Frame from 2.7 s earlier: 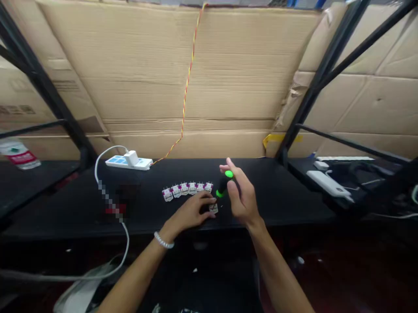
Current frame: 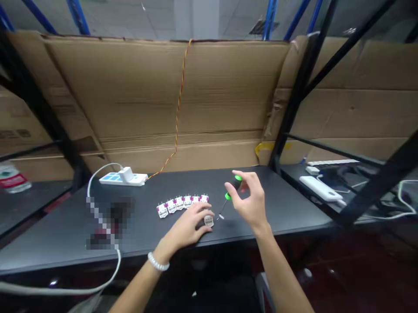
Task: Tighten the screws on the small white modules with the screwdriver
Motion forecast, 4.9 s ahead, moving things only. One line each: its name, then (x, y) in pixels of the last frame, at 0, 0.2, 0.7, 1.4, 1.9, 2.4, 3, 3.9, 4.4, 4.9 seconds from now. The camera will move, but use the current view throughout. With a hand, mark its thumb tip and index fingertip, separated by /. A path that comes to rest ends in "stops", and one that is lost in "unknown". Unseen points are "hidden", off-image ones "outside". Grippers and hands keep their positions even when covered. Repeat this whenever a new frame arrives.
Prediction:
green and black screwdriver: (231, 190) (232, 190) (238, 188) (254, 184) (259, 183) (253, 185) (223, 195) (219, 197) stops
small white module: (209, 221) (210, 222) (211, 222) (220, 212) (225, 206) (222, 208) stops
small white module: (204, 199) (204, 199) (204, 199) hidden hidden (209, 207) (208, 223) stops
left hand: (211, 227)/(216, 218) (212, 228)/(223, 222) (214, 227)/(223, 220) (226, 217)/(228, 217) (223, 212)/(229, 203) (207, 211)/(213, 208) (208, 232)/(212, 215) (212, 232)/(215, 221) stops
right hand: (229, 183)/(232, 173) (229, 182)/(232, 173) (235, 181)/(239, 170) (250, 176)/(257, 166) (255, 176)/(262, 165) (250, 178)/(255, 167) (222, 191)/(220, 176) (217, 194)/(215, 179) (217, 194)/(215, 179) (216, 194)/(217, 182)

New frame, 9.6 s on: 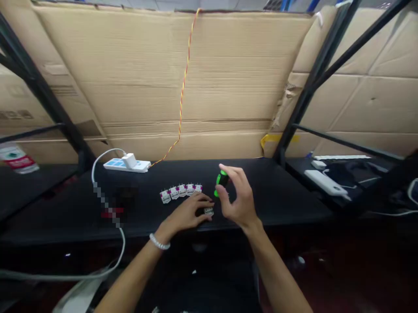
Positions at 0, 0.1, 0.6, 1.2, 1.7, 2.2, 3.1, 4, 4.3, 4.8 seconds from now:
right hand: (219, 185)/(218, 166) (219, 184)/(219, 167) (228, 183)/(220, 161) (219, 183)/(219, 163) (223, 183)/(219, 162) (224, 182)/(222, 162) (222, 181)/(223, 165) (225, 182)/(223, 159) stops

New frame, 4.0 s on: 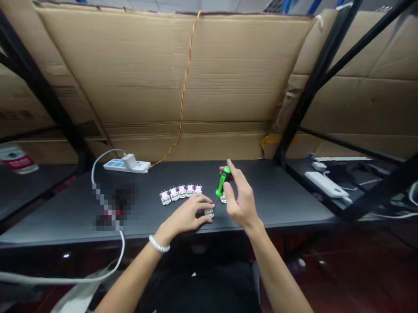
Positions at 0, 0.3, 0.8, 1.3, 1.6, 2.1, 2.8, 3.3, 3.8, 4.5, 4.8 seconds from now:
green and black screwdriver: (221, 184) (222, 184) (223, 185) (222, 186) (222, 185) (223, 186) (230, 185) (237, 185) stops
right hand: (225, 184)/(224, 160) (225, 184)/(224, 161) (226, 184)/(224, 162) (220, 184)/(223, 163) (223, 184)/(223, 162) (223, 185)/(223, 164) (232, 183)/(229, 164) (237, 175)/(238, 167) (239, 174)/(239, 167) (236, 176)/(235, 170) (237, 176)/(236, 170)

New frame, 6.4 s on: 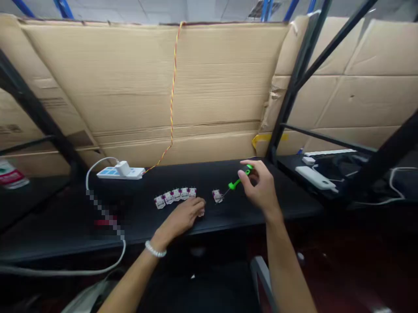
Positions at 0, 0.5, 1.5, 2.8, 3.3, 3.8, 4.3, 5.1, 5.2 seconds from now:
green and black screwdriver: (237, 182) (245, 180) (213, 187) (212, 188) (212, 189) (212, 190) (213, 189) (206, 190) (205, 189)
left hand: (201, 208)/(204, 214) (216, 209)/(213, 212) (202, 221)/(207, 212) stops
right hand: (239, 171)/(239, 166) (248, 169)/(249, 163) (211, 183)/(213, 171) (210, 184)/(214, 172) (210, 186)/(214, 172) (210, 186)/(214, 172) (210, 185)/(214, 172) (210, 185)/(204, 172) (211, 185)/(203, 169)

